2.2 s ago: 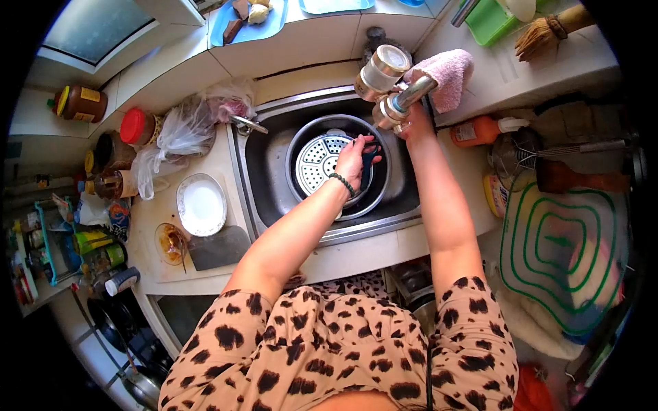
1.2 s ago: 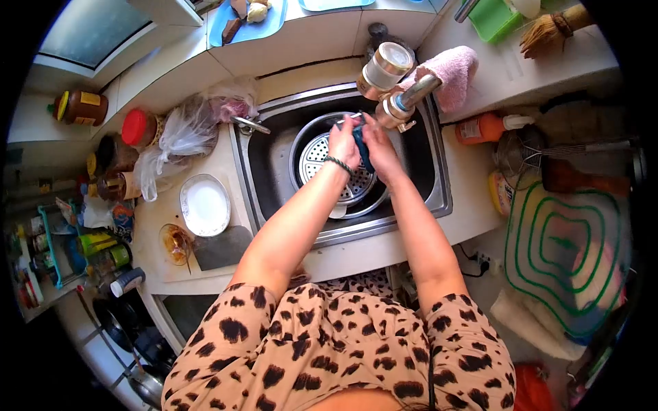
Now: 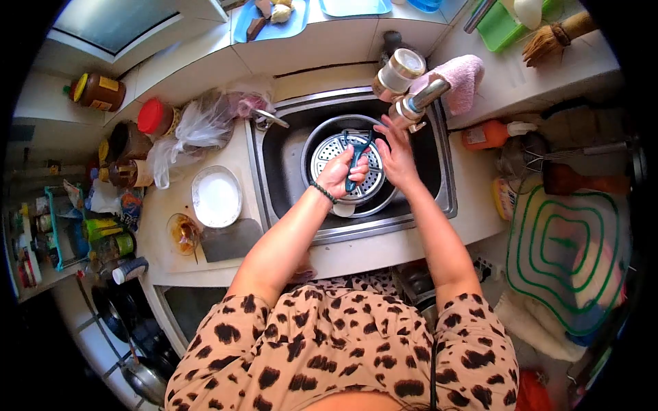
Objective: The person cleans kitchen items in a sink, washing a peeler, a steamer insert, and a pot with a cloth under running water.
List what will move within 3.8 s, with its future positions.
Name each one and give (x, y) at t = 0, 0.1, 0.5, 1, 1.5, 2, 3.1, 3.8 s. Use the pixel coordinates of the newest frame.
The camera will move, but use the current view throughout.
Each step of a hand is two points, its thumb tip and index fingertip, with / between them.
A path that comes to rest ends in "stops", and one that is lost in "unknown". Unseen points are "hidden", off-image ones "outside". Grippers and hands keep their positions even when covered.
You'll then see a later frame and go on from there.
dark teal Y-shaped peeler: (356, 156) (351, 160) (334, 177) (330, 185) (336, 182) (344, 179) (379, 155) (370, 146)
left hand: (350, 143)/(370, 149) (350, 150)/(363, 153) (337, 181)/(345, 179) (335, 194)/(341, 189) (341, 191)/(347, 186) (336, 168)/(346, 187) (383, 161)/(391, 154) (370, 150)/(375, 164)
right hand: (378, 140)/(380, 126) (366, 151)/(365, 138) (346, 174)/(340, 156) (336, 186)/(331, 170) (342, 185)/(339, 167) (350, 176)/(347, 157) (388, 144)/(382, 137) (379, 142)/(374, 141)

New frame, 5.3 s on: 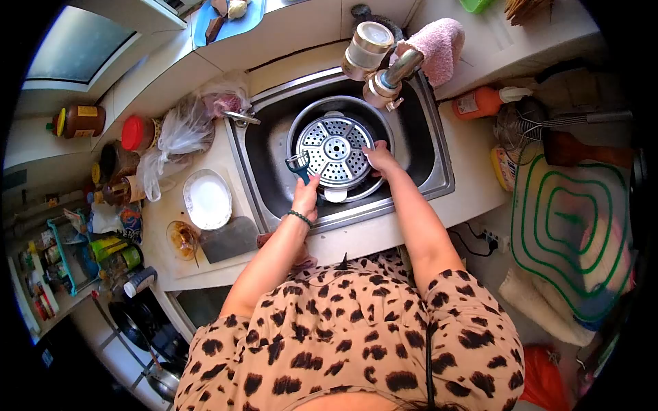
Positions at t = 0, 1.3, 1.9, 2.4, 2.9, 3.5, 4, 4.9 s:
dark teal Y-shaped peeler: (302, 173) (264, 160) (276, 167) (280, 166) (289, 152) (317, 146) (319, 140) (314, 147)
perforated steel steamer insert with white handles: (336, 150) (315, 151) (332, 161) (333, 155) (332, 144) stops
small maroon dishcloth: hidden (366, 141) (368, 149) (355, 133) (333, 137) (321, 149) (330, 147) (331, 152)
left hand: (314, 173)/(313, 169) (284, 158)/(277, 164) (294, 163)/(298, 163) (295, 160)/(298, 159) (282, 153)/(303, 150) (307, 156)/(330, 163) (312, 151)/(316, 141) (302, 133)/(329, 134)
right hand: (360, 147)/(374, 144) (366, 148)/(368, 143) (370, 149)/(365, 141) (357, 136)/(354, 133) (331, 138)/(334, 128) (313, 153)/(313, 156) (329, 145)/(320, 150) (327, 167)/(320, 154)

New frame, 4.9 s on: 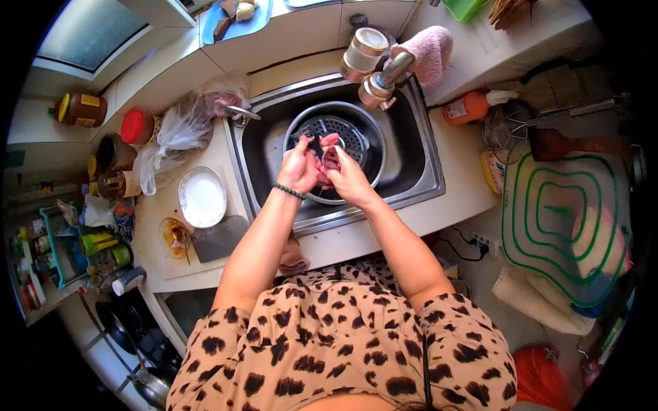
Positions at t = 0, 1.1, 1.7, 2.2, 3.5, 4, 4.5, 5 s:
dark teal Y-shaped peeler: (314, 148) (324, 155) (324, 161) (327, 164) (321, 158) (513, 52) hidden (589, 68)
small maroon dishcloth: (331, 153) (366, 142) (341, 145) (348, 146) hidden (347, 191) stops
left hand: (303, 133)/(329, 136) (305, 146)/(315, 141) (315, 146)/(325, 146) (312, 149)/(323, 148) (288, 147)/(309, 138) (297, 166)/(304, 165) (315, 175)/(319, 178) (315, 184)/(320, 187)
right hand: (327, 168)/(320, 154) (364, 128)/(352, 136) (325, 152)/(326, 146) (330, 157)/(332, 154) (338, 180)/(340, 158) (505, 109)/(494, 98) (605, 108)/(598, 97) (565, 81)/(562, 74)

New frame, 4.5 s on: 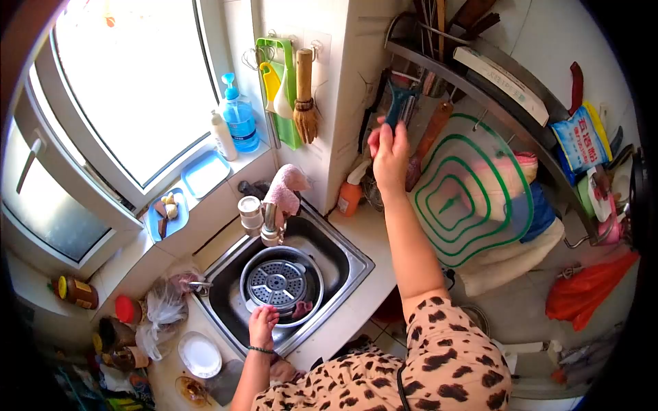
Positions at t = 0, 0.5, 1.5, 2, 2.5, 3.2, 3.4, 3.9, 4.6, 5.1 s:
dark teal Y-shaped peeler: (398, 103) (376, 100) hidden hidden hidden hidden hidden hidden hidden hidden
perforated steel steamer insert with white handles: (278, 285) (278, 285) (278, 285) (271, 284) (257, 292) (267, 290) (268, 296) (272, 294) (279, 299) (273, 286)
small maroon dishcloth: (301, 308) (301, 308) (301, 308) hidden hidden (254, 284) (264, 278) (265, 290) (254, 264) (304, 285)
left hand: (265, 307)/(269, 307) (269, 312)/(274, 313) (262, 306)/(258, 312) (238, 299)/(247, 295) (219, 310)/(231, 300) (226, 303)/(241, 302) (228, 310)/(244, 305) (232, 308)/(247, 301) (235, 305)/(250, 302) (267, 303)/(254, 311)
right hand: (384, 124)/(376, 124) (366, 132)/(364, 127) (292, 280)/(296, 265) (303, 278)/(308, 271) (295, 291)/(290, 284) (253, 288)/(257, 284) (260, 282)/(265, 282) (266, 289)/(272, 288) (254, 265)/(260, 267) (299, 263)/(293, 276)

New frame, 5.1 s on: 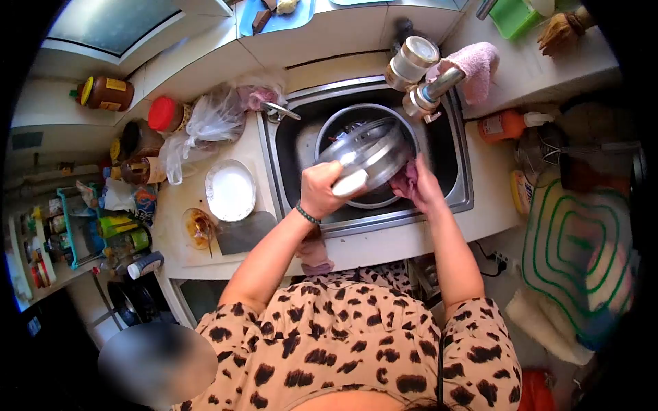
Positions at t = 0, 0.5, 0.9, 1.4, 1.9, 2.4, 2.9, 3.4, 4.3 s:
perforated steel steamer insert with white handles: (367, 156) (366, 155) (347, 159) (345, 165) (355, 166) (363, 169) (354, 163) (365, 190) (353, 183)
small maroon dishcloth: (405, 181) (417, 175) (411, 171) (340, 179) (362, 148) (339, 170) (330, 190) (325, 152) (359, 128)
left hand: (358, 181)/(336, 181) (344, 215)/(314, 166) (321, 183)/(311, 169) (317, 181)/(299, 166) (320, 176)/(306, 159) (322, 171)/(314, 157) (312, 159)/(314, 149) (325, 179)/(332, 157) (315, 185)/(313, 145)
right hand: (417, 152)/(397, 160) (410, 165)/(411, 152) (420, 161)/(411, 157) (354, 176)/(350, 175) (361, 150)/(365, 148) (346, 169)/(349, 167) (331, 196)/(338, 195) (331, 151)/(326, 146) (363, 132)/(361, 127)

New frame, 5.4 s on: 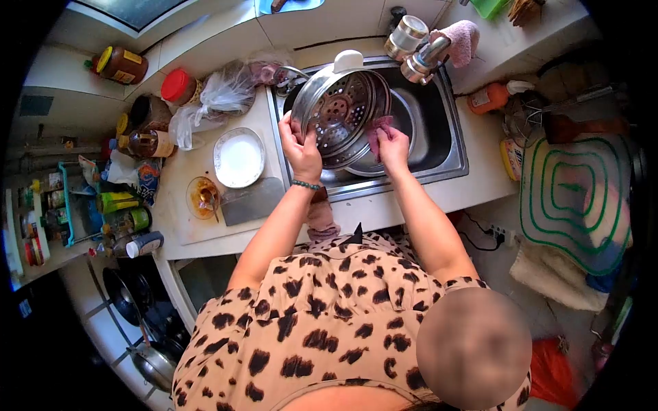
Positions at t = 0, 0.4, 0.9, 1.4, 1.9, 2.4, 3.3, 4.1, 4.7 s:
perforated steel steamer insert with white handles: (341, 115) (347, 113) (352, 113) (349, 121) (349, 110) (352, 114) (368, 142) (376, 156) (372, 157)
small maroon dishcloth: (380, 135) (393, 97) (362, 149) (381, 109) (368, 143) (387, 119) (333, 133) (351, 129) (337, 141)
left hand: (313, 125)/(299, 110) (333, 156)/(322, 138) (350, 158)/(332, 141) (349, 167)/(330, 154) (356, 157)/(332, 142) (344, 161)/(333, 149) (348, 168)/(344, 164) (344, 175)/(339, 165) (341, 175)/(336, 165)
right hand: (381, 126)/(382, 124) (395, 100)/(392, 88) (366, 150)/(368, 136) (385, 113)/(383, 105) (369, 142)/(364, 141) (387, 119)/(390, 116) (333, 137)/(334, 132) (350, 136)/(350, 135) (343, 149)/(340, 146)

